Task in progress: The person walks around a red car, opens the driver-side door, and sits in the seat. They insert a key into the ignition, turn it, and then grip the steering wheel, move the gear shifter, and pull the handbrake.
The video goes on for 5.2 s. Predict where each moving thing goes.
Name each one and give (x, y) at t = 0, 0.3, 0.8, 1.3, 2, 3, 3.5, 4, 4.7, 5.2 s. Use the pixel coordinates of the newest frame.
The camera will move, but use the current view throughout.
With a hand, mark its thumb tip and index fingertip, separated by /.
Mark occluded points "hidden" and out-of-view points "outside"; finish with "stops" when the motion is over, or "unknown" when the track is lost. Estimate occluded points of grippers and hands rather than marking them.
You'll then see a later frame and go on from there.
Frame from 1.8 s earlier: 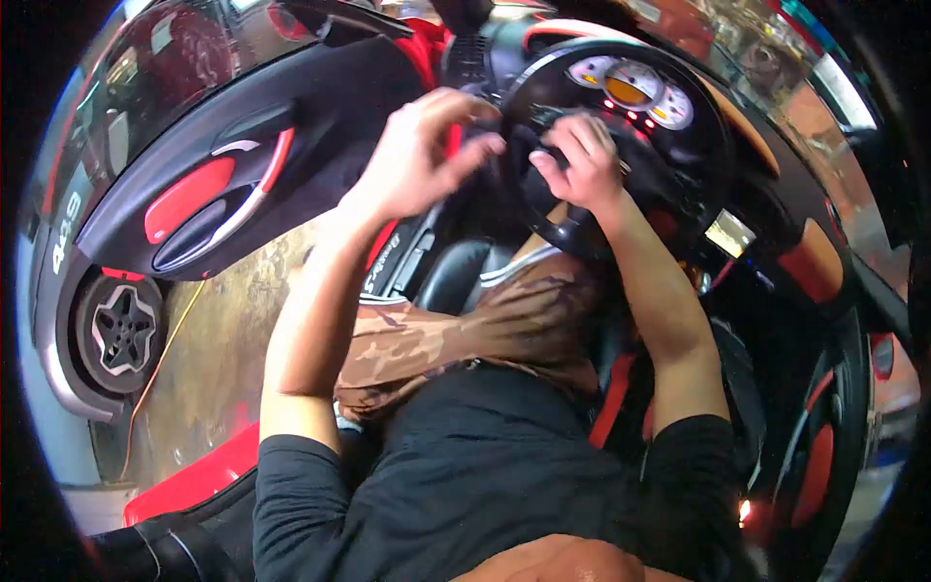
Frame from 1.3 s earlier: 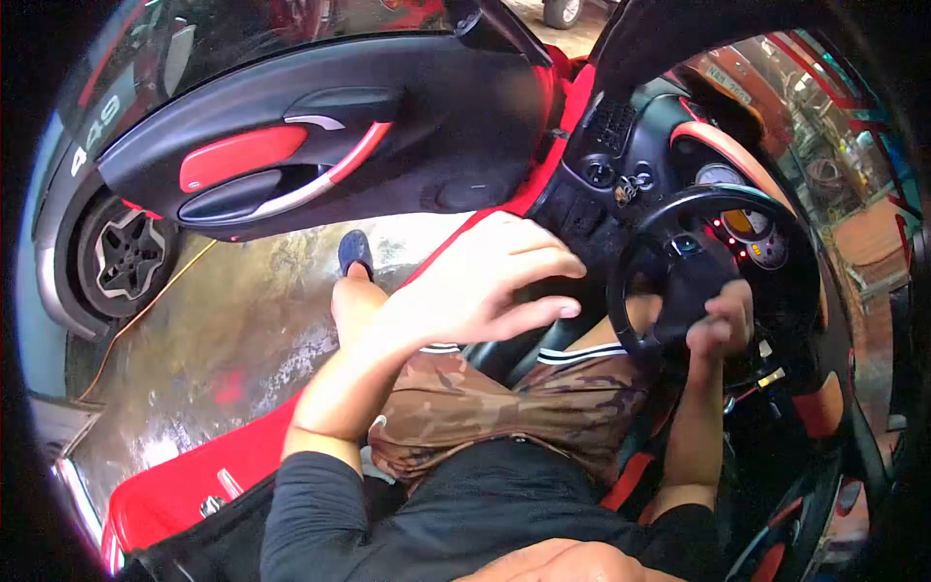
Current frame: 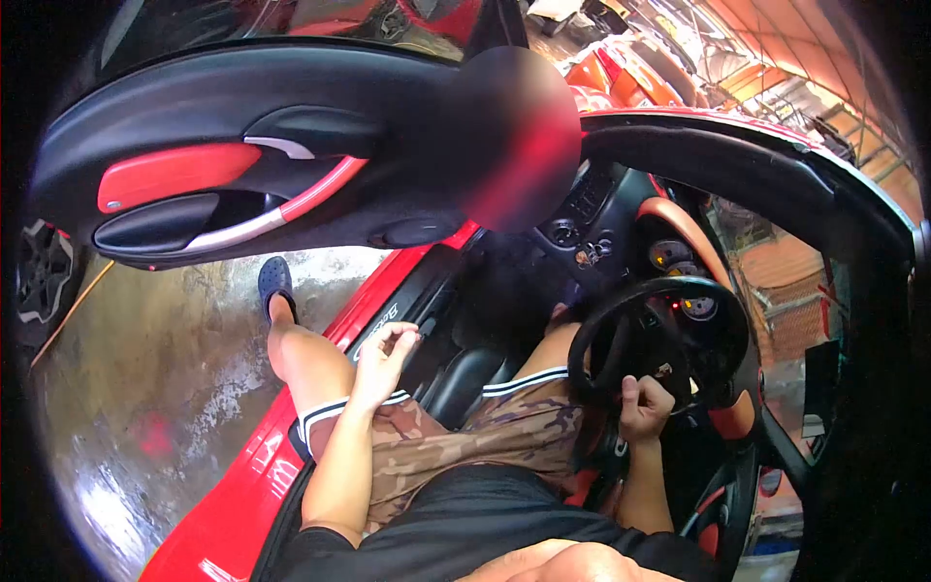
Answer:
left hand: (412, 334)/(416, 331) (411, 332)/(417, 331) (417, 335)/(420, 334) (682, 304)/(674, 275) (613, 324)/(603, 308) (599, 336)/(591, 315) (590, 351)/(583, 333) (593, 339)/(587, 304) (427, 534)/(457, 533) (298, 570)/(339, 573)
right hand: (627, 379)/(633, 398) (604, 387)/(622, 401) (584, 395)/(600, 409) (750, 357)/(755, 357) (742, 323)/(736, 332) (728, 342)/(725, 352) (718, 359)/(730, 370) (717, 362)/(723, 372) stops

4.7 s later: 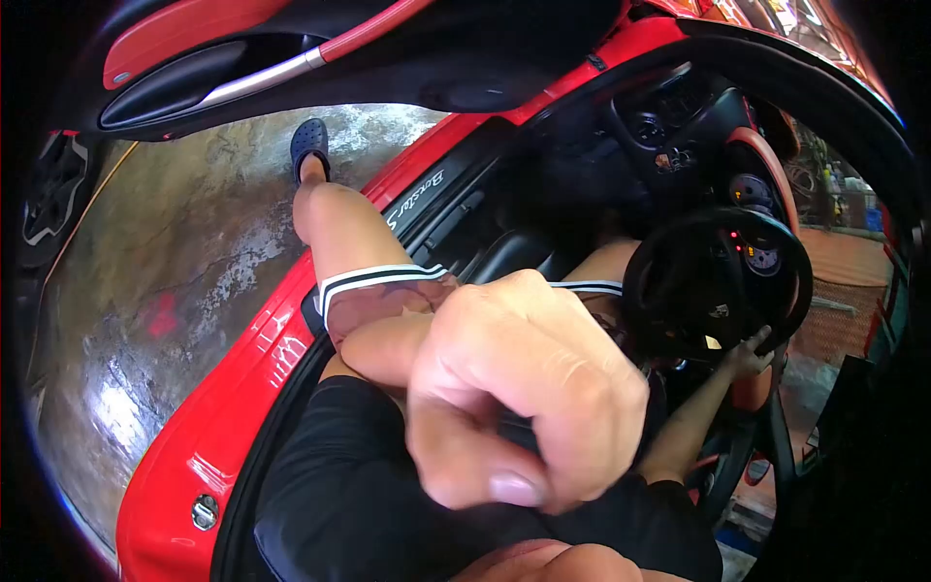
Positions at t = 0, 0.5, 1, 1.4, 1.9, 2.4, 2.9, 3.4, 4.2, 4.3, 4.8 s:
car door with black and red inner panel: (313, 26) (313, 26) (313, 26) (313, 26) (313, 26) (327, 10) (319, 19) (302, 47) (443, 164) stops
left hand: (506, 523)/(536, 503) outside/(336, 551) outside/(404, 581) (240, 581)/(318, 541) (558, 211)/(514, 156) (330, 60)/(287, 67) (332, 69)/(284, 59) (326, 70)/(281, 65) (490, 420)/(499, 410) (475, 426)/(486, 417) (544, 448)/(552, 426)
right hand: (770, 323)/(767, 342) (767, 325)/(767, 344) (765, 332)/(772, 354) (767, 341)/(765, 361) (766, 323)/(767, 345) (764, 326)/(765, 342) (766, 324)/(769, 347) (765, 325)/(765, 345) (566, 425)/(565, 416) (568, 428)/(565, 419) (572, 438)/(572, 425)

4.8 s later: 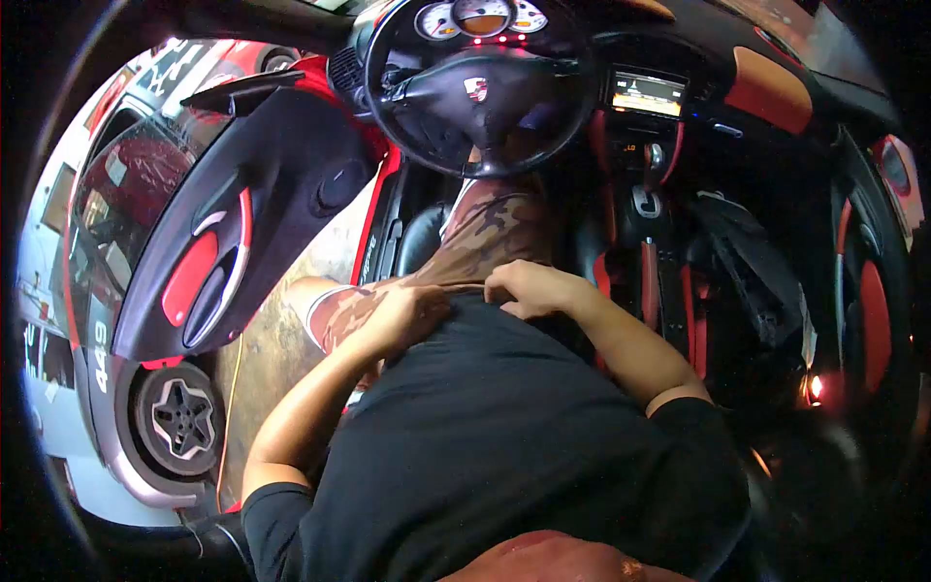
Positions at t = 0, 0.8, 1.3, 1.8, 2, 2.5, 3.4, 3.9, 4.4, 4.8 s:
car door with black and red inner panel: (221, 240) (221, 240) (221, 240) (221, 240) (221, 240) (214, 221) (215, 224) (211, 236) (210, 234) (220, 229)
black Porsche steering wheel: (479, 81) (479, 81) (479, 81) (479, 81) (479, 81) (502, 85) (481, 86) (492, 87) (488, 87) (484, 87)
left hand: (445, 329)/(444, 306) (456, 305)/(470, 284) (471, 327)/(481, 296) (324, 275)/(318, 267) (345, 210)/(343, 202) (252, 206)/(236, 210) (252, 207)/(245, 219) (258, 206)/(255, 222) (259, 207)/(260, 221) (255, 206)/(252, 228)
right hand: (506, 309)/(492, 296) (502, 309)/(499, 290) (549, 306)/(559, 297) (368, 379)/(359, 367) (373, 388)/(370, 366) outside outside outside outside outside

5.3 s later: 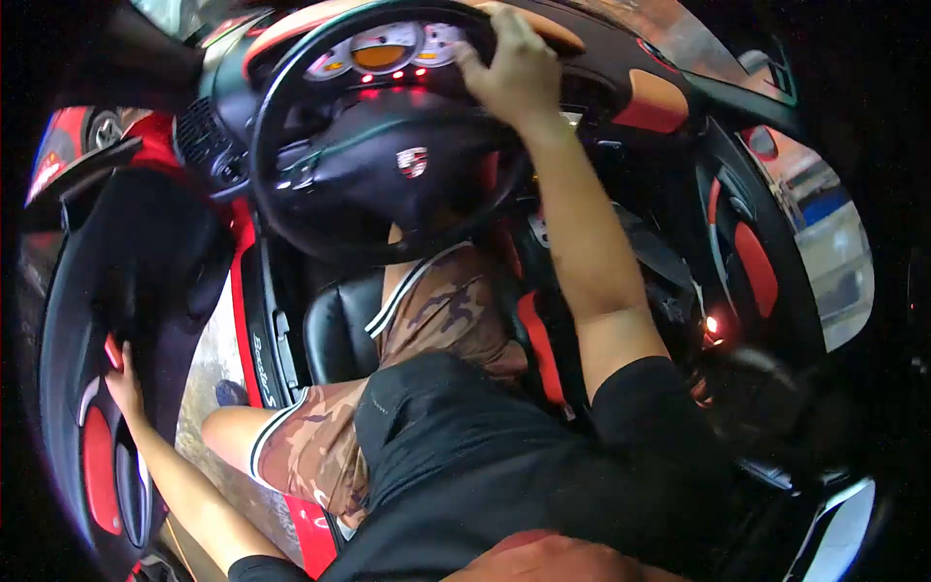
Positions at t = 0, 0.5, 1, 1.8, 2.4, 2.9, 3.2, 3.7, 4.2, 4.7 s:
car door with black and red inner panel: (111, 402) (110, 408) (113, 412) (129, 421) (135, 423) stops
left hand: (126, 345)/(128, 370) (130, 340)/(129, 366) (135, 341)/(131, 358) (150, 342)/(134, 351) (156, 340)/(138, 350) (155, 339)/(139, 349) (156, 340)/(134, 349) (160, 348)/(134, 357) stops
right hand: (462, 33)/(487, 5) (514, 100)/(531, 90) (510, 108)/(523, 107) (508, 109)/(525, 110) (512, 111)/(521, 114) (518, 114)/(526, 118) (525, 117)/(529, 125) (532, 118)/(534, 126) (525, 117)/(527, 125) (511, 114)/(522, 116)

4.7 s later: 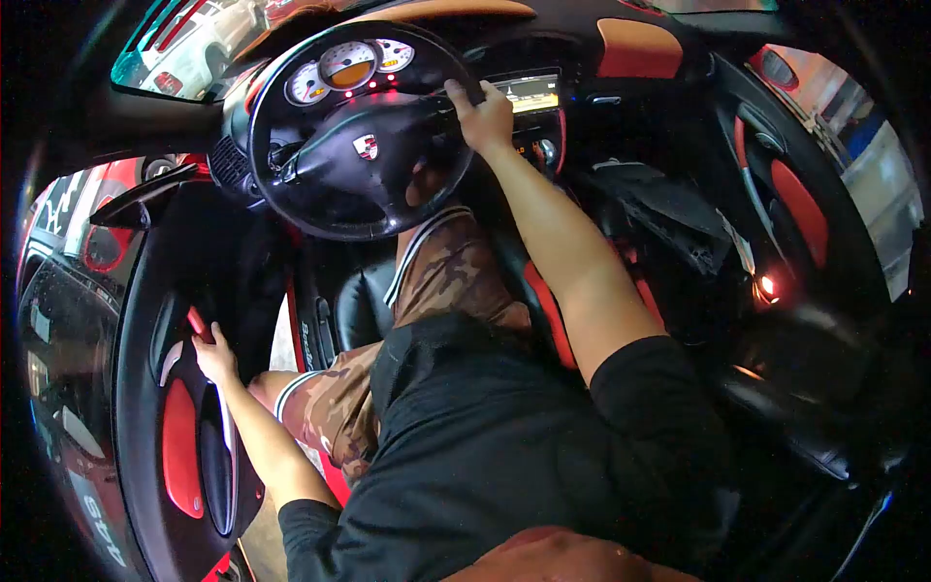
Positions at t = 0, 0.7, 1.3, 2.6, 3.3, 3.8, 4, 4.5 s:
right hand: (445, 88)/(476, 87) (577, 235)/(588, 234) (563, 230)/(559, 242) (629, 254)/(639, 235) (632, 257)/(635, 238) (627, 258)/(630, 238) (630, 255)/(631, 238) (627, 242)/(628, 237)

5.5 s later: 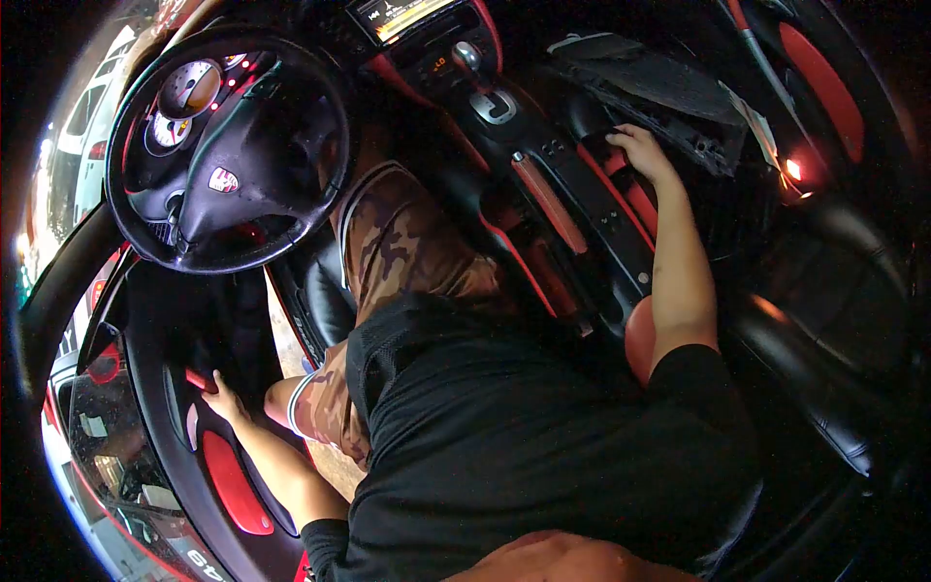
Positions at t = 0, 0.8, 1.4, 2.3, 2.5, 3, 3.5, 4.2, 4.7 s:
black Porsche steering wheel: (225, 166) (225, 166) (212, 180) (231, 167) (233, 166) (232, 163) (232, 163) (248, 145) (248, 145)
left hand: (214, 366)/(209, 381) (175, 372)/(180, 388) (96, 157)/(106, 159) (168, 265)/(202, 244) (141, 244)/(179, 243) (159, 256)/(187, 250) (160, 261)/(192, 243) (192, 383)/(169, 422) (217, 383)/(205, 405)
right hand: (607, 137)/(609, 131) (604, 134)/(606, 132) (604, 120)/(597, 129) stops

